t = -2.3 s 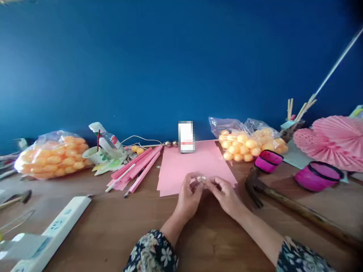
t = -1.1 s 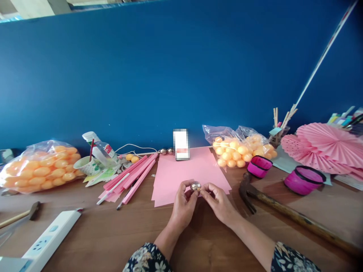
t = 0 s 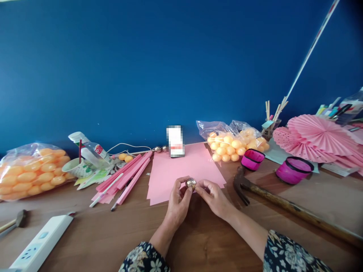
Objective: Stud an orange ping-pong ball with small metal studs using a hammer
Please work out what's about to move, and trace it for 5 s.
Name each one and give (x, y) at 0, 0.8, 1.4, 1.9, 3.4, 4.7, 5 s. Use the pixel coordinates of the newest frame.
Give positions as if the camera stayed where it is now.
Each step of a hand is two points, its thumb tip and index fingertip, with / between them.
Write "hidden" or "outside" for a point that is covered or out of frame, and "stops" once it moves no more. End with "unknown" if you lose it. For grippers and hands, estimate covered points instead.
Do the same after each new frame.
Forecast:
right hand: (197, 187)/(195, 191) (198, 187)/(196, 192) (198, 187)/(195, 192) (198, 187)/(195, 192) (197, 188)/(198, 195) (197, 188)/(195, 181) (195, 190)/(192, 183)

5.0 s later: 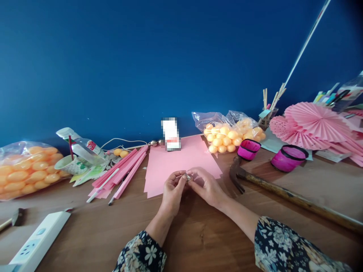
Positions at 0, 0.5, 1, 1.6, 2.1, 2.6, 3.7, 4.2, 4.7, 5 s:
orange ping-pong ball with metal studs: (187, 178) (189, 175) (190, 177) (173, 171) (173, 172) (179, 172) stops
left hand: (185, 176)/(186, 173) (186, 177)/(188, 170) (188, 178)/(190, 172) (171, 170)/(170, 165) (170, 171)/(169, 167) (177, 174)/(175, 166) stops
right hand: (191, 181)/(187, 175) (195, 174)/(191, 171) (194, 174)/(191, 172) (190, 179)/(186, 180) (196, 176)/(193, 178) stops

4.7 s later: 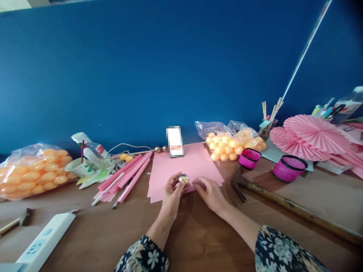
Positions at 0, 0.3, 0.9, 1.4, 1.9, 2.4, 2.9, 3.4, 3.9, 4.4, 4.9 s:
left hand: (183, 180)/(181, 173) (183, 181)/(181, 173) (183, 181)/(182, 175) (188, 181)/(186, 179) (187, 182)/(187, 176) stops

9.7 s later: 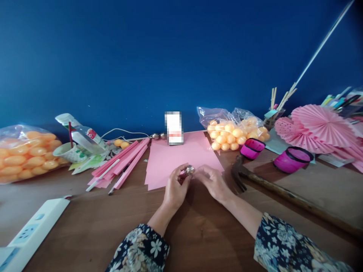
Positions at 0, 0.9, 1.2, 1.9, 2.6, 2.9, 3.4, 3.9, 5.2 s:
orange ping-pong ball with metal studs: (190, 170) (189, 170) (189, 170) (189, 170) (189, 171) (189, 171) (189, 171) (189, 172) (170, 164)
left hand: (192, 176)/(189, 165) (192, 176)/(189, 165) (191, 176)/(189, 165) (191, 176)/(189, 165) (189, 176)/(189, 163) (189, 177)/(190, 165) (189, 176)/(191, 166) (190, 177)/(191, 166) (163, 161)/(173, 163)
right hand: (197, 174)/(194, 175) (196, 173)/(194, 175) (196, 172)/(194, 176) (196, 173)/(194, 176) (196, 173)/(194, 177) (197, 173)/(194, 176) (196, 173)/(194, 177) (195, 173)/(195, 177) (196, 172)/(192, 166)

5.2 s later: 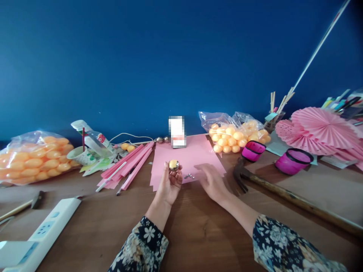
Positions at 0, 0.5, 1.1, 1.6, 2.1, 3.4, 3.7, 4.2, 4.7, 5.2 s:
orange ping-pong ball with metal studs: (174, 165) (183, 168) (186, 167) (188, 170) (180, 173) (182, 178) (191, 174) (190, 172) (192, 171) (193, 171)
left hand: (167, 163)/(176, 165) (177, 166)/(183, 162) (182, 170)/(180, 159) (182, 171)/(182, 163) (176, 167)/(183, 166) (179, 168)/(185, 173) (193, 171)/(194, 170) (191, 172)/(189, 164) (194, 175)/(187, 164) (195, 178)/(191, 166)
right hand: (198, 174)/(195, 168) (196, 177)/(195, 181) (201, 175)/(196, 176) (200, 174)/(196, 174) (199, 173)/(197, 174) (200, 172)/(198, 173) (201, 170)/(199, 175) (202, 171)/(198, 171) stops

